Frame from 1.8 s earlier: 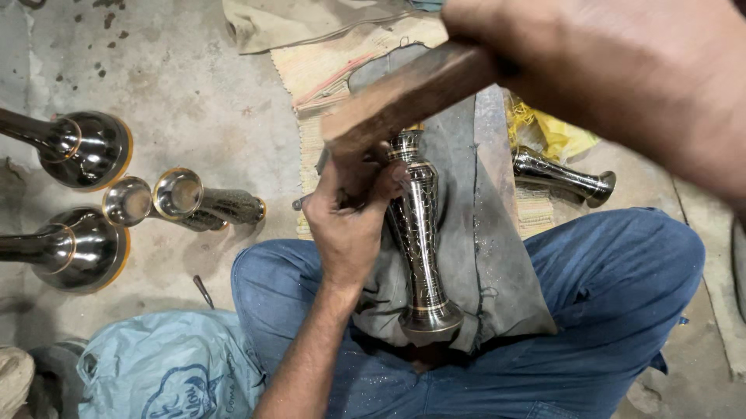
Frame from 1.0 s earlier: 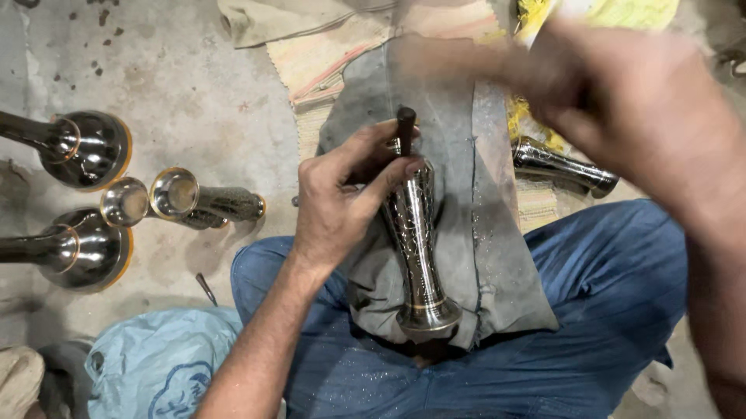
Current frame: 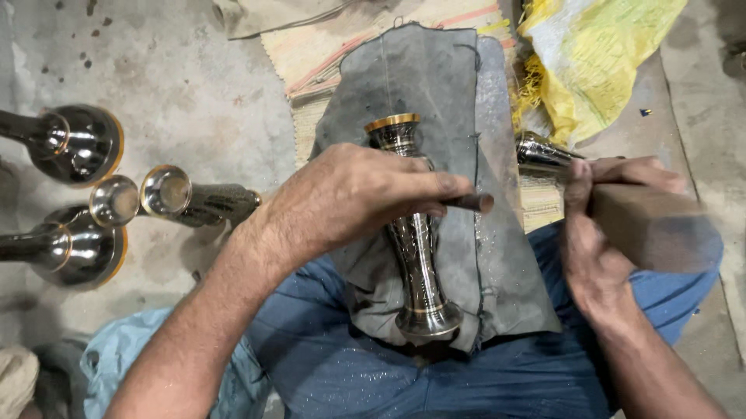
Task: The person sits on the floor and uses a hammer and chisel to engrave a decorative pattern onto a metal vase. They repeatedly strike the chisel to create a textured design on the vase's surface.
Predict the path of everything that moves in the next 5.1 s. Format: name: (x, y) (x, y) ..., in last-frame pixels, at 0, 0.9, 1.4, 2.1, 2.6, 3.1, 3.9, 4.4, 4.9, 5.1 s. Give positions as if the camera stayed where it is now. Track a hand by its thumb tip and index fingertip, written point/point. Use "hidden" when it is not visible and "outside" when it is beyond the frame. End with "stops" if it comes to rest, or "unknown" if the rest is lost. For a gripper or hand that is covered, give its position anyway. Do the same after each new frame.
wooden block mallet: (647, 223) (470, 90) (353, 73) (338, 99) (360, 32) (434, 80) (541, 135) (598, 159) (382, 144) (428, 104)
small engraving chisel: (464, 203) (367, 157) (366, 152) (361, 162) (372, 142) (397, 149) (446, 155) (478, 177) (284, 218) (280, 249)
left hand: (431, 213)/(462, 189) (386, 173)/(373, 144) (386, 171)/(372, 150) (381, 171)/(361, 161) (395, 165)/(370, 142) (413, 165)/(392, 136) (448, 183)/(455, 141) (453, 200)/(476, 165) (306, 223)/(293, 203) (295, 250)/(284, 232)
right hand: (569, 167)/(597, 170) (526, 95)/(525, 47) (463, 14)/outside (432, 42)/(442, 9) (485, 24)/outside (516, 56)/(519, 21) (566, 152)/(576, 131) (562, 163)/(581, 152) (392, 203)/(401, 106) (415, 189)/(420, 101)

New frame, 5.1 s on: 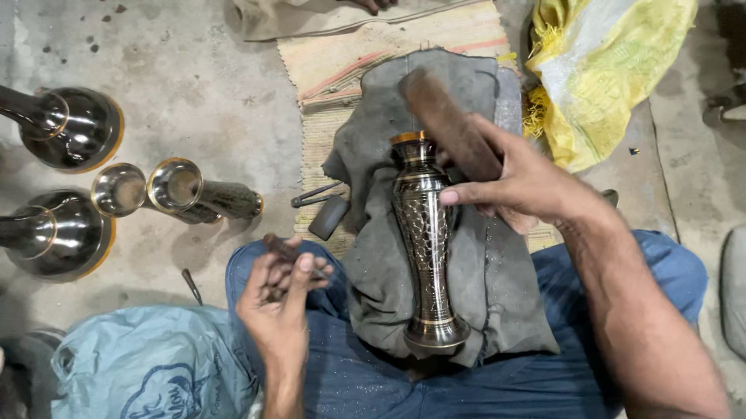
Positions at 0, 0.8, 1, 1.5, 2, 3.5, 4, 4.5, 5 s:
wooden block mallet: (452, 126) (430, 134) (428, 131) (427, 130) (410, 140) (572, 182) (541, 247) (513, 204) (456, 196)
small engraving chisel: (291, 254) (343, 252) (357, 253) (388, 250) (434, 234) (475, 247) (486, 269) (414, 240) (409, 255)
engraved black metal vase with gold rim: (427, 239) (427, 242) (428, 242) (424, 240) (437, 250) (429, 232) stops
left hand: (307, 257)/(296, 238) (359, 261)/(349, 238) (374, 267)/(363, 240) (404, 264)/(393, 235) (441, 257)/(423, 220) (477, 275)/(474, 232) (471, 292)/(491, 257) (429, 263)/(417, 228) (432, 270)/(413, 247)
right hand: (434, 205)/(441, 122) (421, 207)/(436, 117) (420, 205)/(431, 122) (423, 205)/(439, 122) (412, 207)/(435, 126) (540, 232)/(548, 203) (525, 225)/(546, 221) (524, 206)/(540, 177) (503, 183)/(486, 154)

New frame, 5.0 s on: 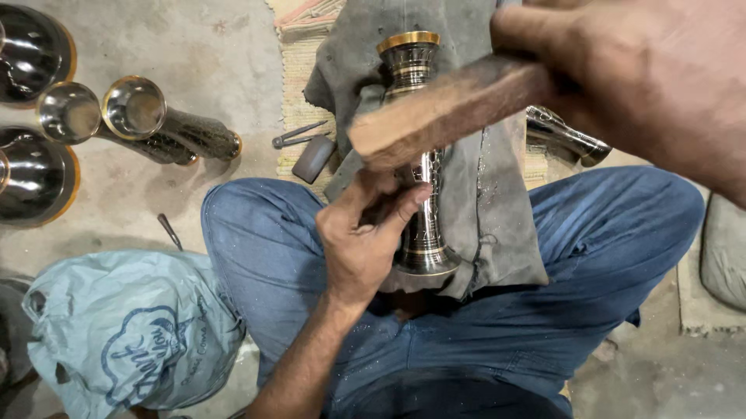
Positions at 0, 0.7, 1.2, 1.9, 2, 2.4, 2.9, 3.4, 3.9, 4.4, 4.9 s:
wooden block mallet: (452, 111) (473, 74) (513, 131) (592, 209) (575, 218) (565, 210) (432, 275) (529, 126) (491, 114) (440, 113) (529, 143)
small engraving chisel: (399, 180) (416, 168) (447, 177) (486, 209) (491, 216) (482, 220) (381, 167) (453, 165) (440, 167) (407, 181) (469, 182)
engraved black metal vase with gold rim: (421, 165) (421, 165) (421, 165) (421, 165) (421, 165) (421, 165) (417, 152) (428, 149) stops
left hand: (423, 195)/(403, 171) (431, 192)/(404, 168) (452, 201)/(442, 157) (463, 232)/(487, 198) (465, 239)/(493, 204) (454, 240)/(485, 210) (398, 185)/(380, 147) (453, 197)/(447, 152) (446, 191)/(429, 157) (431, 201)/(401, 190) (472, 203)/(470, 160)
right hand: (506, 93)/(490, 56) (526, 114)/(515, 54) (549, 149)/(571, 123) (556, 158)/(575, 157) (553, 155)/(577, 159) (548, 177)/(575, 173) (476, 278)/(468, 243) (562, 158)/(574, 115) (532, 123)/(556, 98) (512, 125)/(524, 78) (551, 167)/(572, 139)

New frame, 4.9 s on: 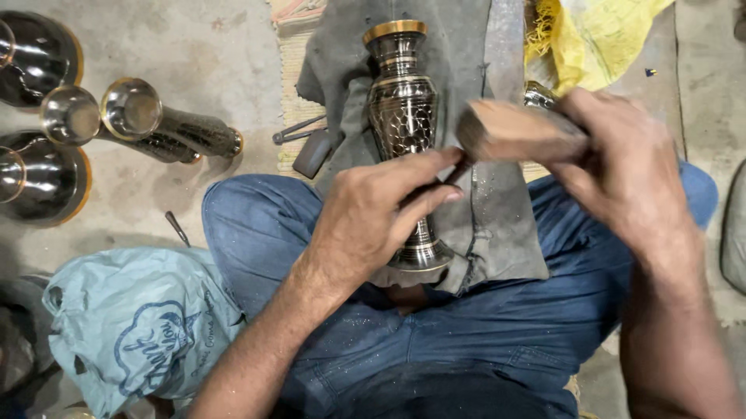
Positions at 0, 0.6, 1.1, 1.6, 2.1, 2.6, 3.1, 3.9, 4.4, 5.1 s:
wooden block mallet: (522, 133) (540, 124) (459, 97) (529, 114) (633, 182) (455, 119) (489, 117) (547, 114) (544, 203) (626, 272)
small engraving chisel: (455, 175) (429, 168) (411, 170) (439, 166) (457, 198) (380, 179) (365, 182) (440, 166) (475, 197) (468, 241)
left hand: (457, 196)/(455, 152) (424, 201)/(421, 155) (419, 196)/(401, 158) (427, 194)/(434, 152) (434, 215)/(458, 180) (397, 186)/(387, 152) (385, 189)/(363, 173) (436, 201)/(438, 158) (453, 221)/(478, 182) (423, 233)/(475, 216)
right hand: (546, 157)/(565, 127) (549, 124)/(567, 95) (503, 105)/(527, 72) (530, 129)/(553, 88) (602, 110)/(603, 122) (524, 112)/(529, 61) unknown

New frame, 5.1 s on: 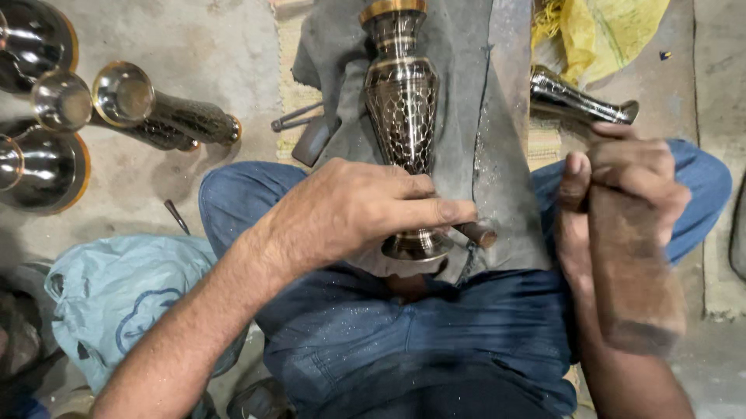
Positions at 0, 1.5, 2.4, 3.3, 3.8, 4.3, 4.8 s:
wooden block mallet: (633, 262) (560, 106) (603, 120) (352, 137) (341, 170) (341, 166) (410, 175)
small engraving chisel: (469, 229) (445, 143) (466, 165) (420, 189) (398, 200) (403, 202) (393, 197)
left hand: (423, 221)/(477, 203) (441, 185)/(440, 131) (449, 196)/(460, 151) (397, 194)/(372, 191) (392, 195)/(379, 190) (395, 203)/(365, 193) (400, 212)/(362, 196)
right hand: (559, 143)/(578, 160) (543, 153)/(575, 103) (572, 129)/(591, 121) (441, 71)/(426, 34) (469, 93)/(434, 51) (481, 109)/(468, 78) (483, 122)/(473, 76)

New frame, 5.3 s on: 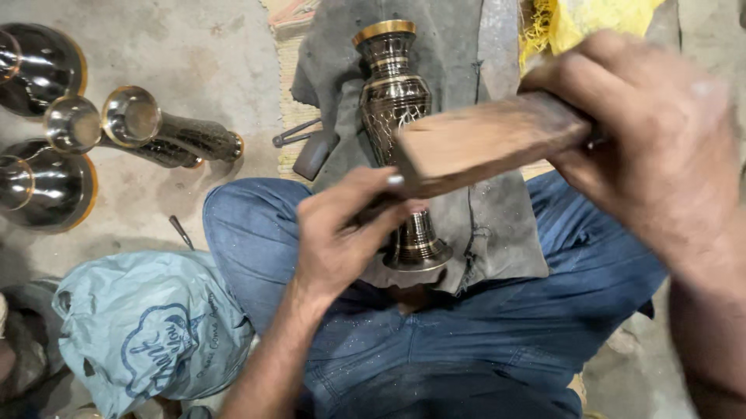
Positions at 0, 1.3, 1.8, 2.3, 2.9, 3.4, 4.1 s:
wooden block mallet: (492, 142) (552, 122) (448, 119) (385, 92) (380, 118) (391, 302) (419, 266)
small engraving chisel: (379, 204) (434, 186) (410, 183) (367, 184) (373, 196) (300, 211) (333, 180)
engraved black metal vase with gold rim: (397, 130) (397, 130) (397, 130) (397, 130) (397, 130) (398, 146) (398, 147)
left hand: (405, 209)/(392, 177) (421, 213)/(434, 176) (411, 203)/(406, 171) (386, 197)/(376, 174) (384, 196)/(366, 183) (319, 205)/(304, 197) (357, 185)/(333, 159)
right hand: (531, 118)/(544, 84) (558, 151)/(573, 122) (518, 113)/(512, 66) (456, 92)/(443, 43) (426, 61)/(423, 36) (471, 276)/(439, 229) (466, 278)/(461, 239)

